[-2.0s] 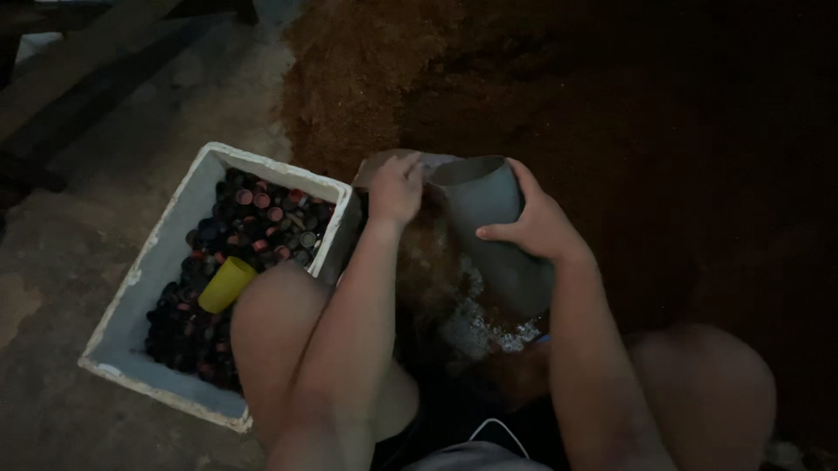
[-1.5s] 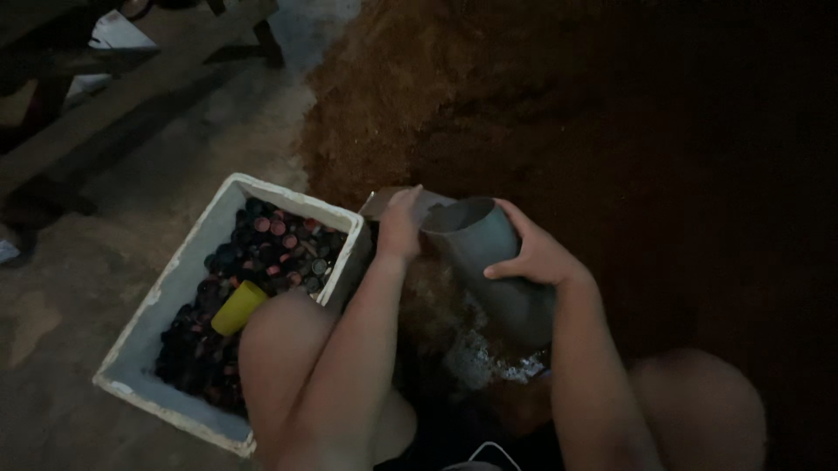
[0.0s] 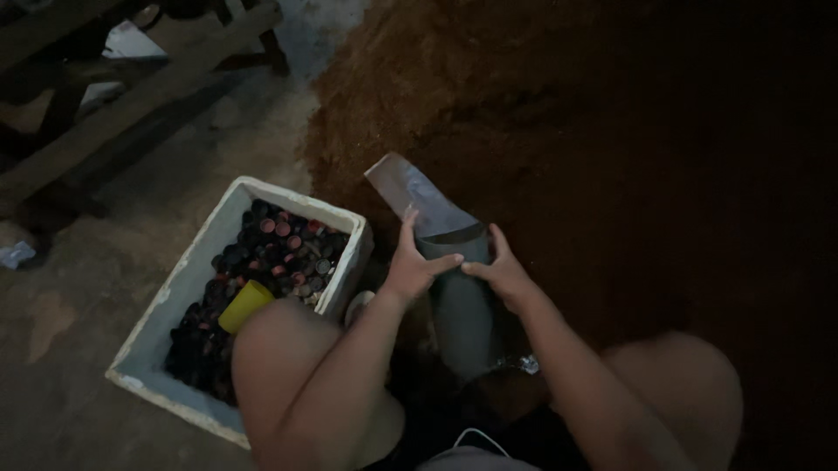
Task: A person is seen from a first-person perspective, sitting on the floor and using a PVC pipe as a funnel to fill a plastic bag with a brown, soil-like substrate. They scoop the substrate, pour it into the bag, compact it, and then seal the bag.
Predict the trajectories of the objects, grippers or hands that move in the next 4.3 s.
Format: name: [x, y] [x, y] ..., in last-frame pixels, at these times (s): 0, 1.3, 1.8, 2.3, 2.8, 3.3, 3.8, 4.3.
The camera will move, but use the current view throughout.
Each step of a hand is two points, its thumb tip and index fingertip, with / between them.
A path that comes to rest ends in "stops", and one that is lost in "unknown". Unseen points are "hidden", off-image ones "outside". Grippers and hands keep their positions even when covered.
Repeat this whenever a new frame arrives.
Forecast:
gray PVC pipe: [460, 301] [473, 261] [474, 267] [469, 280] [469, 289] [467, 292] [467, 284] [476, 226]
clear plastic bag: [416, 196] [458, 153] [453, 158] [443, 156] [452, 159] [456, 162] [460, 176] [529, 170]
left hand: [466, 251]/[415, 207] [443, 197]/[422, 195] [453, 196]/[437, 203] [467, 208]/[430, 208] [465, 212]/[432, 207] [466, 212]/[431, 204] [465, 214]/[418, 207] [468, 286]/[421, 227]
right hand: [460, 262]/[493, 226] [481, 215]/[502, 198] [482, 222]/[501, 204] [478, 236]/[494, 216] [482, 204]/[485, 208] [480, 218]/[480, 225] [471, 218]/[495, 212] [473, 246]/[503, 189]

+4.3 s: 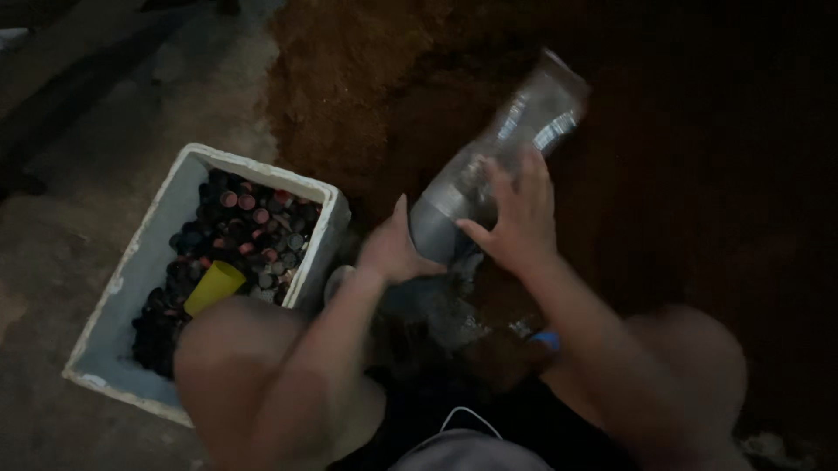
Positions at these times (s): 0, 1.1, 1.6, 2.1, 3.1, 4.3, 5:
gray PVC pipe: [461, 199] [484, 316] [497, 277] [509, 223] [501, 175] [464, 267] [484, 228]
clear plastic bag: [521, 131] [476, 394] [482, 373] [478, 319] [463, 296] [447, 332] [471, 301]
left hand: [453, 267]/[399, 199] [496, 351]/[465, 365] [511, 323]/[463, 302] [512, 272]/[472, 241] [487, 262]/[448, 190] [465, 313]/[438, 308] [501, 274]/[476, 265]
right hand: [458, 222]/[491, 156] [464, 352]/[485, 368] [484, 307]/[502, 322] [488, 259]/[508, 259] [470, 253]/[522, 198] [448, 291]/[460, 308] [470, 258]/[481, 268]

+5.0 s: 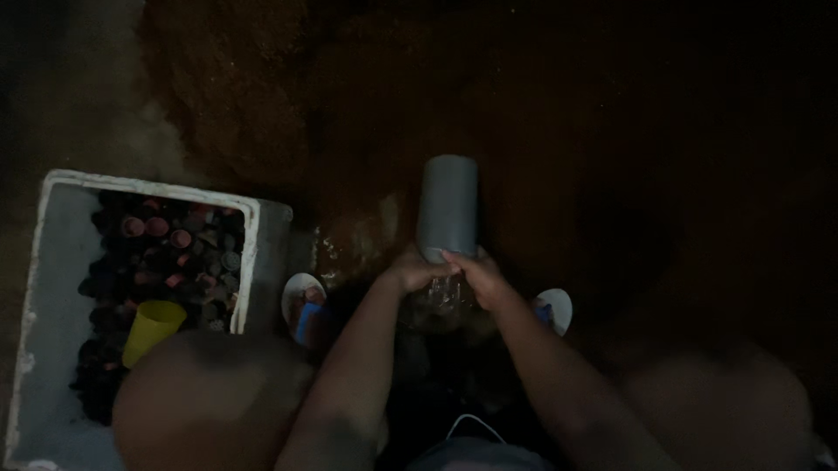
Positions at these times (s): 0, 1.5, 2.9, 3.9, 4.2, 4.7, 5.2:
gray PVC pipe: [448, 209] [465, 199] [369, 210] [378, 167] [386, 180] [410, 187] [409, 187]
clear plastic bag: [443, 298] [433, 350] [391, 300] [399, 285] [412, 314] [420, 335] [437, 329]
left hand: [472, 271]/[445, 250] [451, 325]/[375, 229] [381, 249]/[356, 264] [398, 239]/[364, 209] [408, 275]/[354, 216] [411, 302]/[354, 221] [414, 308]/[356, 227]
right hand: [435, 250]/[451, 252] [519, 216]/[478, 181] [367, 242]/[416, 236] [386, 219]/[405, 194] [422, 205]/[428, 197] [468, 201]/[439, 190] [474, 204]/[452, 197]

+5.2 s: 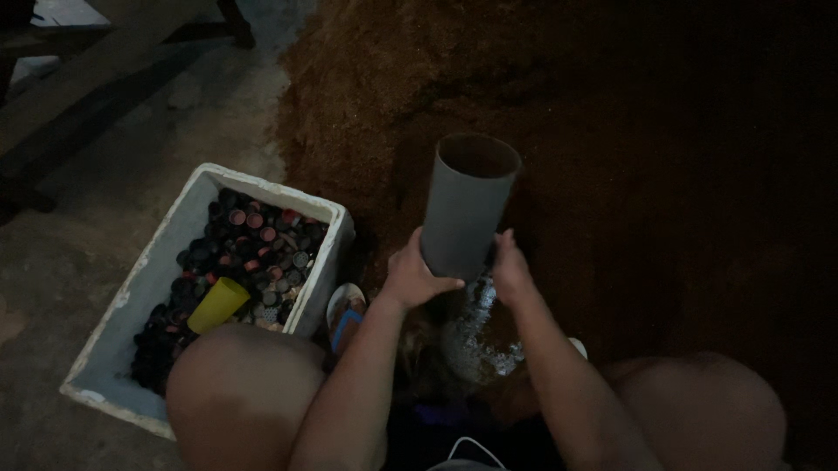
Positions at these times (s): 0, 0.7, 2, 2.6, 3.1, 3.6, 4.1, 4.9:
gray PVC pipe: [467, 207] [449, 272] [448, 241] [456, 221] [474, 181] [454, 231] [451, 233] [458, 214]
clear plastic bag: [471, 327] [447, 343] [459, 324] [455, 307] [459, 309] [456, 332] stops
left hand: [463, 284]/[425, 226] [464, 296]/[448, 310] [476, 259]/[441, 278] [469, 268]/[443, 246] [468, 252]/[433, 203] [449, 295]/[414, 244] [447, 291]/[421, 236] [452, 281]/[408, 238]
right hand: [512, 231]/[492, 233] [453, 286]/[466, 308] [456, 262]/[472, 280] [452, 256]/[466, 238] [515, 194]/[501, 199] [491, 234]/[481, 247] [509, 212]/[485, 231] [500, 226]/[484, 235]

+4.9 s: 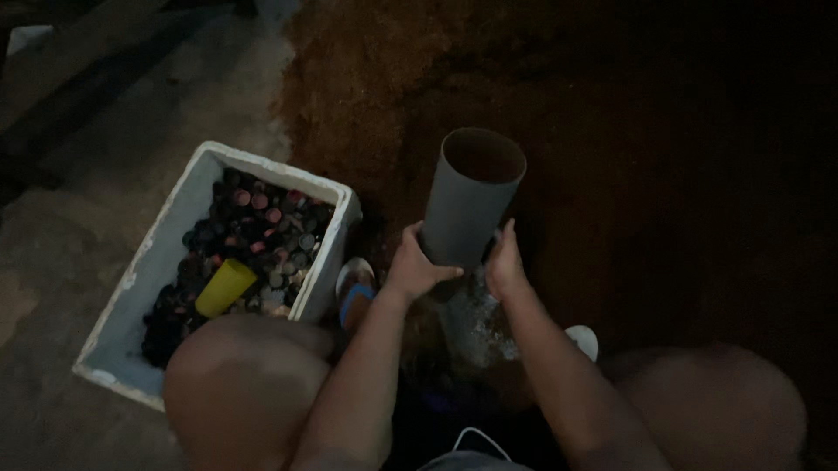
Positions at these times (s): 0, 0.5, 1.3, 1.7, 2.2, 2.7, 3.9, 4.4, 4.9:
gray PVC pipe: [471, 199] [468, 206] [489, 222] [492, 214] [490, 197] [506, 190] [526, 195] [505, 200] [491, 219]
clear plastic bag: [471, 321] [473, 314] [482, 311] [484, 294] [483, 285] [492, 302] [489, 322] [490, 322] [489, 334]
left hand: [463, 270]/[418, 224] [482, 244]/[444, 251] [497, 245]/[455, 259] [512, 244]/[476, 252] [510, 230]/[482, 232] [517, 247]/[466, 216] [508, 275]/[462, 203] [492, 275]/[449, 214] [482, 279]/[441, 237]
right hand: [515, 214]/[498, 221] [461, 240]/[473, 245] [491, 246]/[493, 263] [482, 241]/[486, 246] [490, 234]/[498, 230] [537, 208]/[525, 212] [575, 200]/[531, 193] [556, 219]/[529, 221] [526, 238]/[507, 234]

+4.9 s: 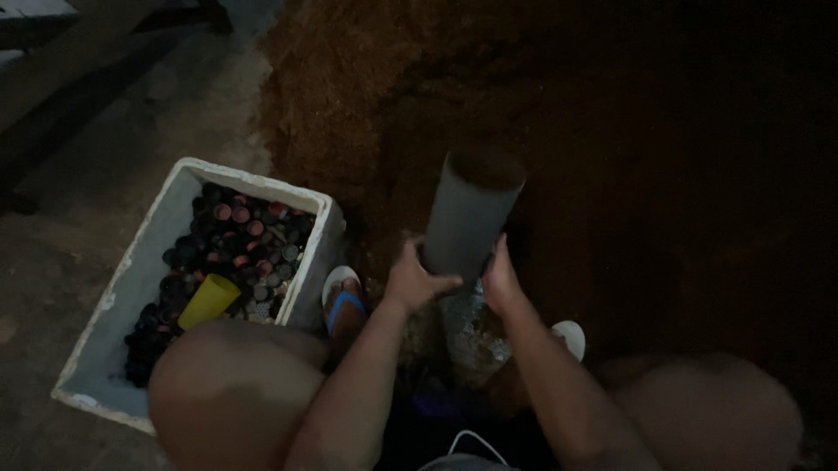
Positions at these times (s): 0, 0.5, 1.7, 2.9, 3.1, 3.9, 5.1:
gray PVC pipe: [470, 220] [419, 226] [383, 221] [424, 189] [423, 209] [433, 209] [431, 231]
clear plastic bag: [474, 334] [453, 329] [426, 316] [438, 319] [441, 320] [449, 324] [455, 322]
left hand: [463, 280]/[422, 240] [436, 263]/[403, 280] [400, 245]/[370, 264] [435, 262]/[383, 205] [433, 267]/[389, 221] [438, 273]/[388, 229] [440, 250]/[415, 276]
right hand: [504, 236]/[487, 235] [426, 265]/[455, 260] [380, 238]/[413, 245] [451, 197]/[446, 188] [454, 219]/[447, 212] [476, 205]/[467, 210] [438, 252]/[454, 265]

